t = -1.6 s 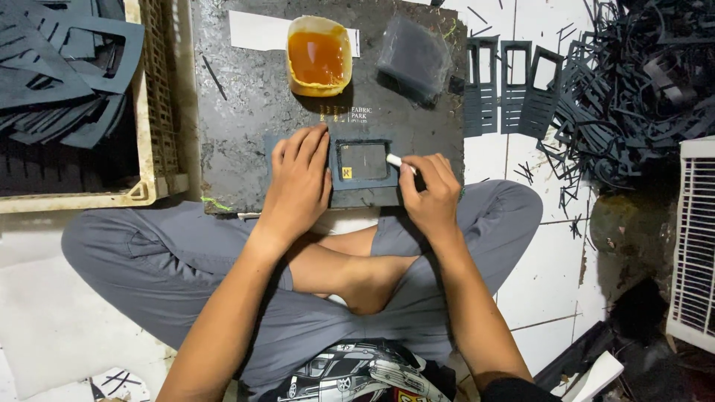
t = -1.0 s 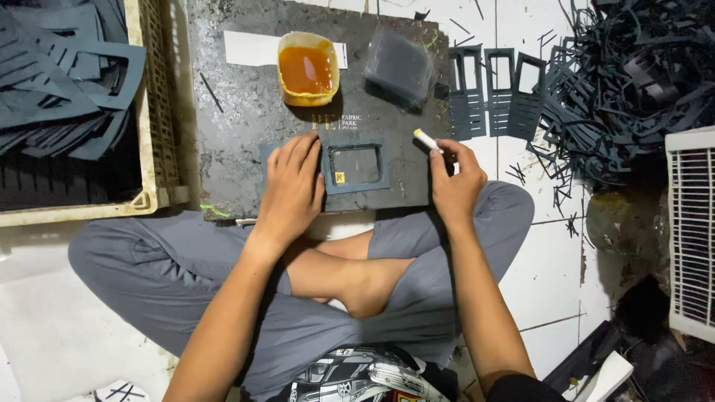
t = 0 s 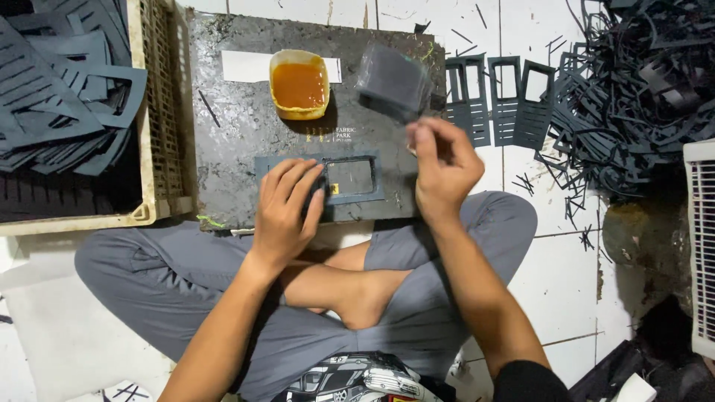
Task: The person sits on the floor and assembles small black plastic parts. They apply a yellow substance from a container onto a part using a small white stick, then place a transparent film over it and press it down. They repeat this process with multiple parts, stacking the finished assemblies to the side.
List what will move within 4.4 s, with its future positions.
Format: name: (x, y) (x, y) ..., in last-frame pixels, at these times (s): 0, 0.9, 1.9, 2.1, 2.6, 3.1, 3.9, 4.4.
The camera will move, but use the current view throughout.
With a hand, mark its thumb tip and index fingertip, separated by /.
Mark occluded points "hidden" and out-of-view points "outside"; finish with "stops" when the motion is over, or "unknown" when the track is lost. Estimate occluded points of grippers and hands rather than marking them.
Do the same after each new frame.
transparent film sheet: (388, 125) (349, 175) stops
left hand: (321, 190)/(324, 166) (325, 172)/(316, 181) (329, 175)/(314, 187) (329, 177)/(314, 188) (328, 177)/(313, 190) (328, 177)/(313, 190) (311, 169)/(303, 182) (324, 189)/(326, 156)
right hand: (420, 129)/(422, 123) (379, 185)/(374, 190) (378, 186)/(379, 196) stops

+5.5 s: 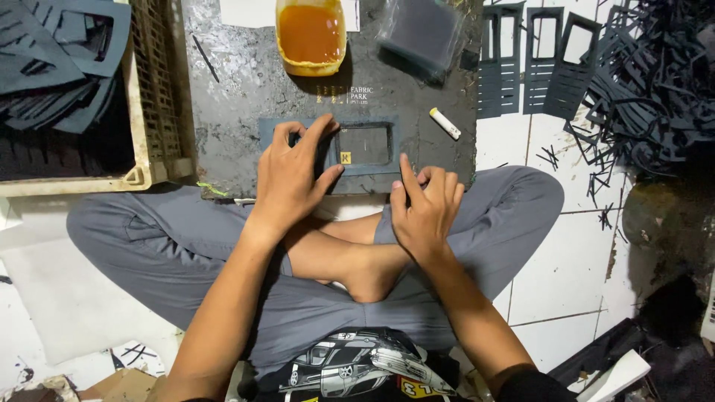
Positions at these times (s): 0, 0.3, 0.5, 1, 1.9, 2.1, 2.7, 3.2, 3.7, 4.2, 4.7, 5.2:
left hand: (335, 167)/(331, 115) (334, 166)/(324, 114) (336, 166)/(326, 113) (333, 165)/(322, 109) (311, 146)/(304, 109) (313, 149)/(301, 109) (315, 149)/(302, 110) (314, 148)/(304, 109) (332, 163)/(310, 108) (335, 163)/(320, 108) (336, 160)/(335, 120) (333, 159)/(334, 126)
right hand: (396, 181)/(397, 156) (341, 160)/(339, 124) (361, 153)/(350, 120) (394, 153)/(394, 116) (359, 155)/(354, 115) (338, 154)/(328, 119) (339, 169)/(329, 137) (338, 193)/(332, 159) (354, 193)/(351, 160) (392, 186)/(388, 160) (387, 180)/(386, 153) (383, 146)/(381, 119)

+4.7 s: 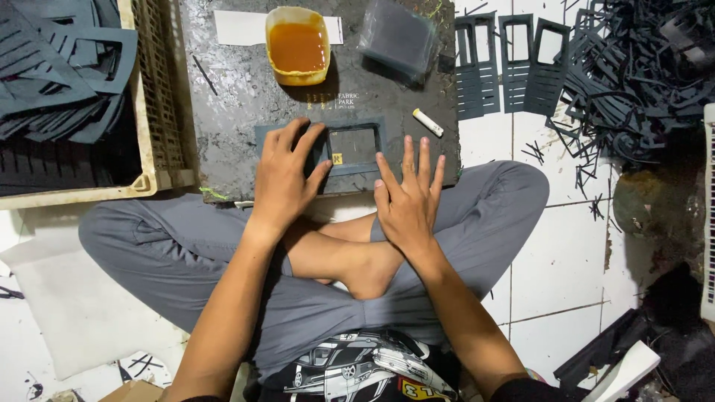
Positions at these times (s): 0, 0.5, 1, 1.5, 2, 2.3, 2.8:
dark slotted panel with window: (322, 148) (322, 148) (322, 148) (322, 148) (321, 147) (318, 160) (368, 199)
transparent film sheet: (353, 146) (353, 146) (353, 146) (353, 146) (353, 146) (349, 146) (363, 167)
left hand: (329, 163)/(325, 125) (326, 162)/(325, 130) (325, 162)/(324, 129) (325, 163)/(323, 129) (322, 154)/(311, 118) (320, 175)/(297, 128) (341, 220)/(338, 211)
right hand: (379, 178)/(376, 153) (372, 147)/(369, 122) (347, 149)/(340, 131) (378, 146)/(372, 123) (402, 166)/(404, 145) (363, 220)/(356, 207) (387, 219)/(390, 192)

